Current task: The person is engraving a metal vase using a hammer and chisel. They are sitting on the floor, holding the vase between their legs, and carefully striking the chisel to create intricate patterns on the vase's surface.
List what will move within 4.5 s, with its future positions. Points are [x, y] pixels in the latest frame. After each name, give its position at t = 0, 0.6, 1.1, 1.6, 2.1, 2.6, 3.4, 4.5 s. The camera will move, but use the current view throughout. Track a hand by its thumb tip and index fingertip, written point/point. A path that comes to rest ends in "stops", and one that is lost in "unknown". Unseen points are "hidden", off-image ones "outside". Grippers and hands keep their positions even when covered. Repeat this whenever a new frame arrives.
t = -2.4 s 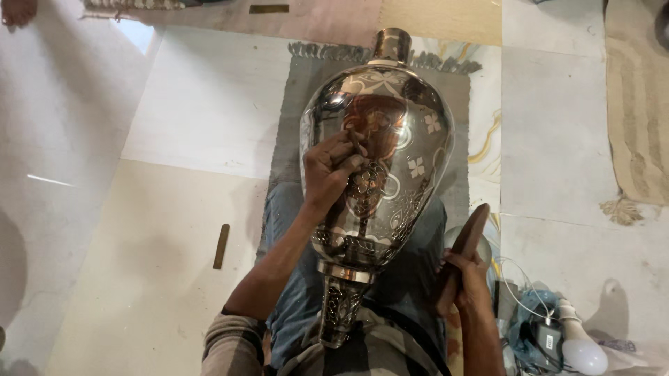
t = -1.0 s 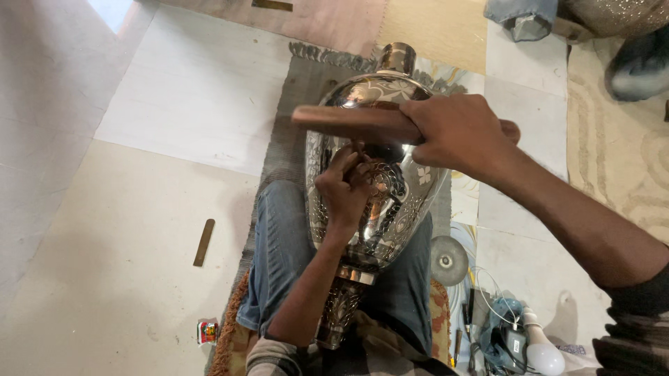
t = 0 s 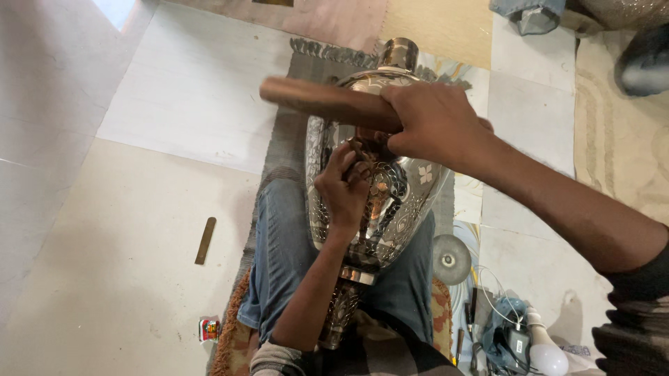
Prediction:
engraved metal vase: [374, 178] [377, 178] [382, 171] [387, 168] [381, 164] [377, 166] stops
wooden mallet stick: [374, 111] [404, 115] [471, 234] [433, 223] [437, 218] [437, 223] [439, 220] [438, 235]
small metal chisel: [356, 149] [368, 146] [285, 186] [322, 92] [320, 85] [313, 83] [308, 89] [302, 201]
left hand: [357, 162]/[357, 140] [367, 162]/[368, 138] [277, 176]/[286, 174] [333, 79]/[346, 88] [329, 76]/[343, 89] [323, 74]/[325, 81] [319, 83]/[327, 88] [308, 196]/[312, 188]
right hand: [395, 142]/[394, 113] [420, 141]/[402, 110] [432, 239]/[442, 236] [398, 244]/[409, 244] [397, 241]/[411, 239] [402, 247]/[411, 241] [411, 233]/[418, 229] [427, 231]/[438, 216]

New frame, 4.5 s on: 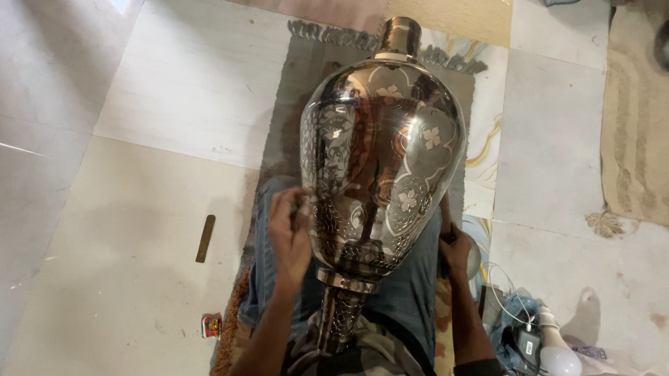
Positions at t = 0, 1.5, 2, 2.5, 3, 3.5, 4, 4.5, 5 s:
engraved metal vase: [378, 170] [361, 156] [359, 154] [358, 147] stops
pointed metal scribing tool: hidden [427, 119] [414, 107] [405, 96] [407, 97] [410, 102] [416, 113] [418, 127] [413, 136]
left hand: [307, 204]/[312, 195] [373, 200]/[369, 194] [372, 202]/[369, 195] [371, 200]/[368, 192] [372, 199]/[369, 191] [372, 197]/[367, 188] [339, 201]/[340, 196] stops
right hand: [437, 231]/[448, 215] [411, 116]/[415, 107] [394, 109]/[394, 105] [387, 104]/[389, 104] [388, 107]/[393, 106] [391, 109]/[397, 108] [396, 115]/[404, 115] [402, 119]/[404, 125] [403, 125]/[403, 133]

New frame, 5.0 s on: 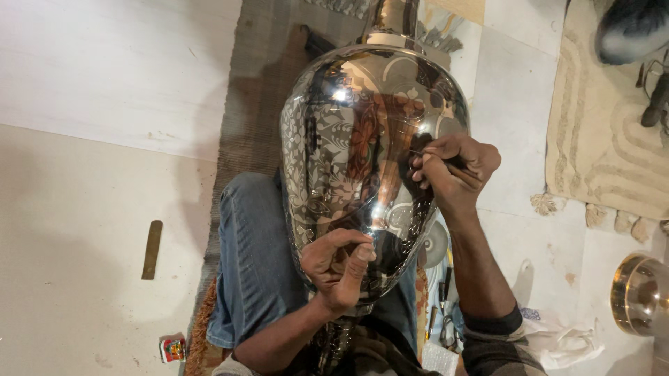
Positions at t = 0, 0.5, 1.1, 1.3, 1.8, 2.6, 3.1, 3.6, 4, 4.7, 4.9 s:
pointed metal scribing tool: [446, 165] [441, 176] [439, 180] [439, 182] [436, 184] [441, 181] [447, 180] [456, 183] [454, 182] [437, 226] [434, 222]
left hand: [365, 245]/[367, 238] [362, 247]/[367, 240] [364, 249]/[366, 241] [365, 248]/[367, 241] [337, 253]/[344, 249] [272, 166]/[272, 164] [283, 183]/[275, 175] [275, 176]/[265, 172] [275, 177]/[267, 172] [275, 178]/[261, 178] [270, 177]/[256, 181]
right hand: [433, 149]/[434, 161] [430, 158]/[427, 167] [424, 163]/[425, 173] [423, 165]/[430, 178] [414, 174]/[421, 179] [420, 190]/[430, 182] [430, 195]/[438, 189] [450, 206]/[457, 196] [452, 206]/[465, 193] [422, 211]/[425, 210] [416, 202]/[416, 204]

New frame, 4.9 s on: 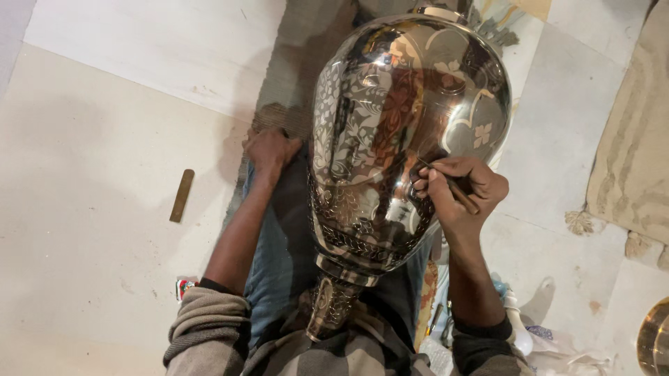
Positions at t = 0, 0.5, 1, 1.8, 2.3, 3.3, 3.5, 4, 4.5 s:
pointed metal scribing tool: [452, 188] [445, 182] [443, 189] [428, 200] [407, 216] [395, 221] [390, 223] [399, 213] [393, 224]
right hand: [435, 165]/[435, 167] [431, 159]/[432, 165] [429, 165]/[428, 170] [418, 178]/[418, 186] [395, 191]/[392, 197] [381, 198]/[385, 204] [375, 202]/[384, 208] [380, 205]/[378, 205] [389, 200]/[392, 206]

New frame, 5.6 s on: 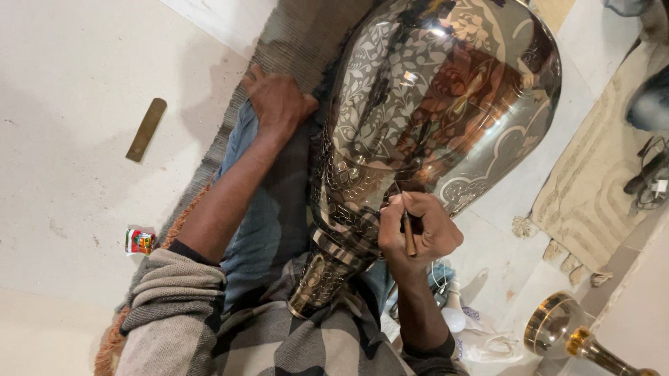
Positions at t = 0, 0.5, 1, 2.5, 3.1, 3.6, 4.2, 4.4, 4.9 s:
engraved metal vase: [426, 120] [426, 120] [426, 120] [426, 120] [426, 120] [419, 147] stops
pointed metal scribing tool: [406, 222] [477, 222] [480, 214] [470, 232] [458, 246] [473, 239] [470, 228] stops
left hand: [303, 97]/[286, 97] [312, 105]/[297, 94] [312, 108]/[296, 88] [310, 111]/[299, 96] [317, 89]/[312, 76] [349, 107]/[352, 74] [349, 106]/[347, 70] stops
right hand: [398, 194]/[402, 201] [474, 209]/[483, 205] [469, 188]/[469, 193] [448, 219]/[456, 222] [441, 230]/[445, 235] [454, 220]/[457, 222] [451, 207]/[457, 213] [452, 205]/[460, 216] [448, 212]/[459, 220]

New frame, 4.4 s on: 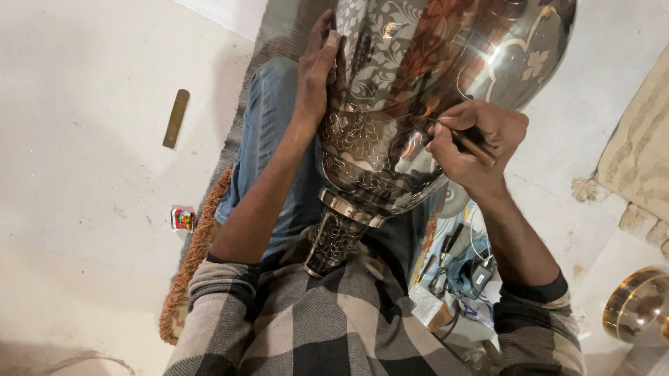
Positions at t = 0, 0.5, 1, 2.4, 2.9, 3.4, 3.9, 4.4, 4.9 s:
engraved metal vase: [429, 81] [428, 83] [427, 84] [424, 85] [424, 88] [425, 89] [422, 92] stops
pointed metal scribing tool: [464, 141] [469, 145] [466, 159] [460, 169] [459, 169] [458, 172] [454, 183] [440, 199] [424, 208]
left hand: [330, 41]/[328, 7] [330, 40]/[330, 8] [330, 43]/[327, 11] [315, 63]/[330, 41] [315, 69]/[333, 48] stops
right hand: [440, 119]/[452, 132] [440, 130]/[453, 138] [440, 143]/[450, 152] [439, 147]/[445, 158] [438, 147]/[447, 159] [439, 148]/[443, 161] [440, 156]/[442, 170] [430, 172]/[426, 179] [417, 178]/[416, 186]

